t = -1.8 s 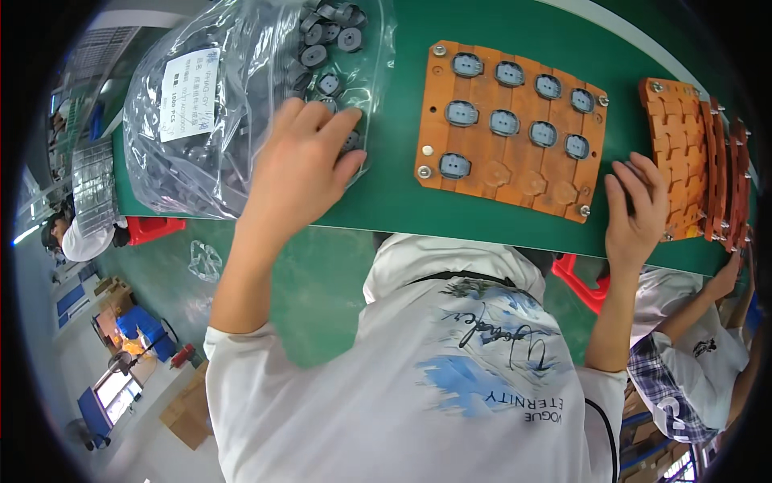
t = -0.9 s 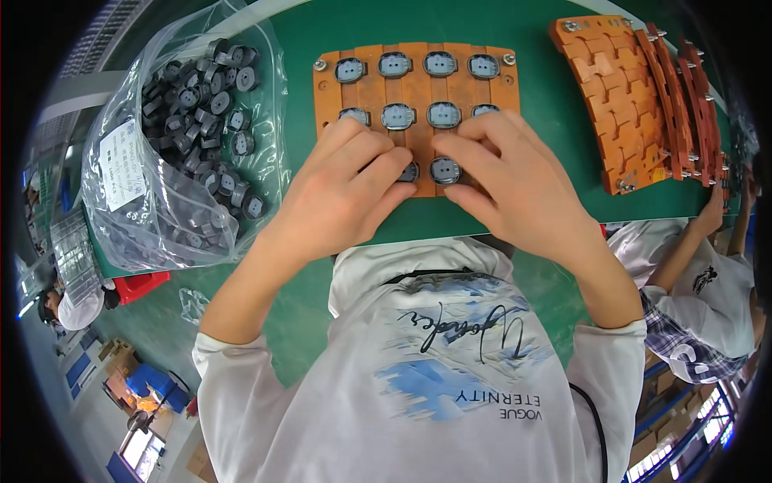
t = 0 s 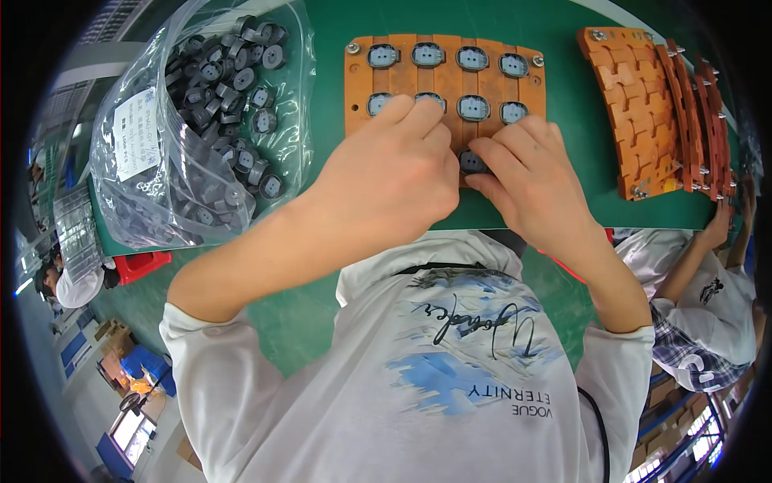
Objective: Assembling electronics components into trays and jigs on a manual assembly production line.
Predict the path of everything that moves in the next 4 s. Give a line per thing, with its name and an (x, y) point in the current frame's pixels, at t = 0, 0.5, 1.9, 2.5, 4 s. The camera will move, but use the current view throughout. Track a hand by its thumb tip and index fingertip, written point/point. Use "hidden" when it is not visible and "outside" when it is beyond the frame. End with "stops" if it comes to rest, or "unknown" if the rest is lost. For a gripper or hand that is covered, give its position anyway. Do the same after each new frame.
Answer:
orange twelve-slot jig tray: (450, 110) (450, 110) (450, 110) (450, 110) (399, 107)
small gray plastic connector: (474, 161) (477, 162) (475, 161) (475, 161) (400, 163)
left hand: (415, 182)/(422, 164) (426, 179)/(438, 157) (422, 173)/(441, 151) (281, 117)/(261, 100) (435, 202)/(465, 116)
right hand: (480, 182)/(476, 146) (491, 181)/(484, 152) (542, 145)/(550, 117) (570, 141)/(571, 121) (711, 248)/(704, 234)

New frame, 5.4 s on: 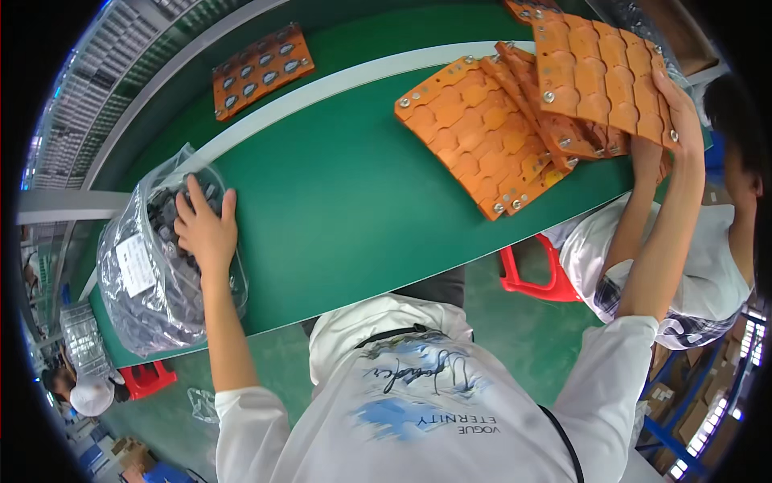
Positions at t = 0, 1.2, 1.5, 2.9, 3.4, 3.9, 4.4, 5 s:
orange twelve-slot jig tray: (606, 75) (316, 236) (343, 204) (353, 231) stops
small gray plastic connector: hidden hidden hidden (370, 201) (348, 205) (328, 209) (325, 199) (321, 201)
left hand: (225, 196)/(192, 179) (224, 193)/(205, 193) (213, 195)/(192, 194) (307, 222)/(302, 192) (311, 221)/(305, 201) (303, 217)/(299, 191) (305, 228)/(300, 201) (364, 301)/(320, 236)
right hand: (650, 70)/(633, 65) (287, 224)/(272, 195) (361, 184)/(367, 135) (384, 191)/(362, 179) (342, 214)/(334, 187) (336, 215)/(337, 186) (342, 206)/(326, 182) (344, 197)/(341, 183)

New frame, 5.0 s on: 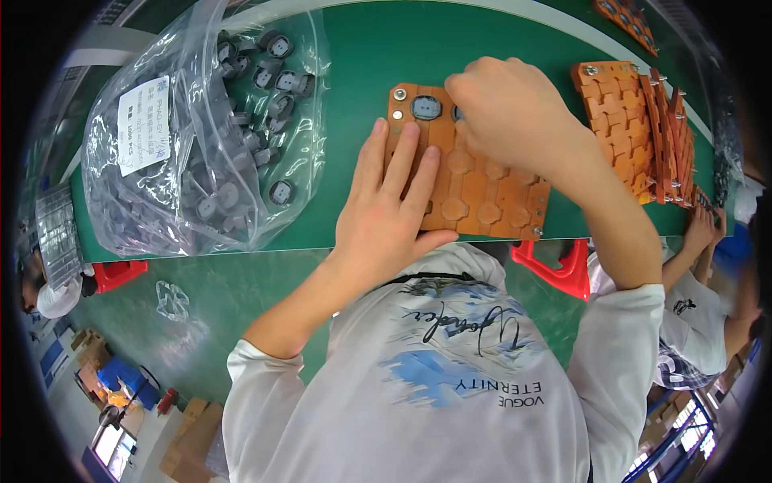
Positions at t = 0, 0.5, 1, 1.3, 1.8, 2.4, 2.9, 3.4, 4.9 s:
small gray plastic connector: hidden (533, 83) (563, 146) (517, 138) (516, 182) (507, 126) (510, 118) hidden (502, 114)
small gray plastic connector: hidden hidden hidden (553, 147) (555, 140) (532, 139) (533, 124) (532, 126) (526, 118)
small gray plastic connector: hidden hidden hidden hidden (569, 161) (556, 163) (553, 150) (550, 138) (563, 121)
left hand: (445, 240)/(434, 151) (457, 235)/(435, 153) (467, 171)/(469, 87) (500, 131)/(517, 110) (493, 184)/(512, 161) (482, 135)/(498, 113) (493, 119)/(509, 103) (493, 127)/(508, 108) (490, 124)/(488, 107)
right hand: (477, 120)/(476, 104) (499, 107)/(501, 83) (549, 144)/(547, 121) (525, 148)/(529, 125) (546, 147)/(545, 122) (527, 149)/(535, 115) (531, 129)/(542, 103) (531, 134)/(535, 110) (538, 130)/(536, 102)

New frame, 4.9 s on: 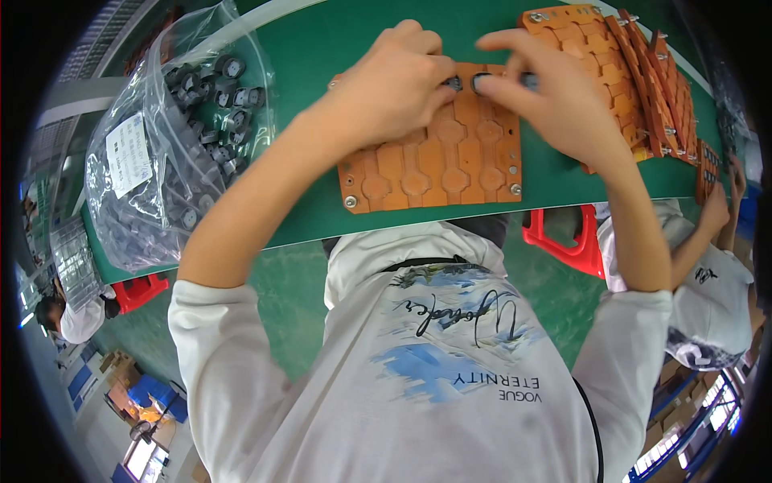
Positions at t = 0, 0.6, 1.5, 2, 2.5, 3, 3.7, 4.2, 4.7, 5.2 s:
small gray plastic connector: (530, 81) (541, 140) (477, 127) (494, 135) (499, 138) (535, 112) (539, 119) (531, 147) (497, 137) (497, 131)
small gray plastic connector: hidden (261, 93) (421, 144) (428, 136) (424, 135) (425, 134) hidden hidden hidden hidden
small gray plastic connector: hidden hidden (455, 133) (479, 129) (480, 131) (510, 109) (481, 123) (462, 133) stops
left hand: (450, 97)/(445, 80) (261, 107)/(258, 79) (419, 167)/(425, 124) (417, 157)/(435, 128) (409, 147)/(430, 123) (412, 142)/(429, 120) (490, 158)/(496, 121) (442, 140)/(468, 118) (448, 135)/(465, 119) (452, 141)/(463, 119)
right hand: (502, 95)/(496, 66) (523, 138)/(524, 109) (475, 142)/(459, 110) (467, 143)/(474, 105) (465, 147)/(475, 114) (496, 118)/(496, 96) (524, 117)/(521, 95) (528, 159)/(529, 123) (508, 148)/(498, 120) (500, 148)/(499, 113)

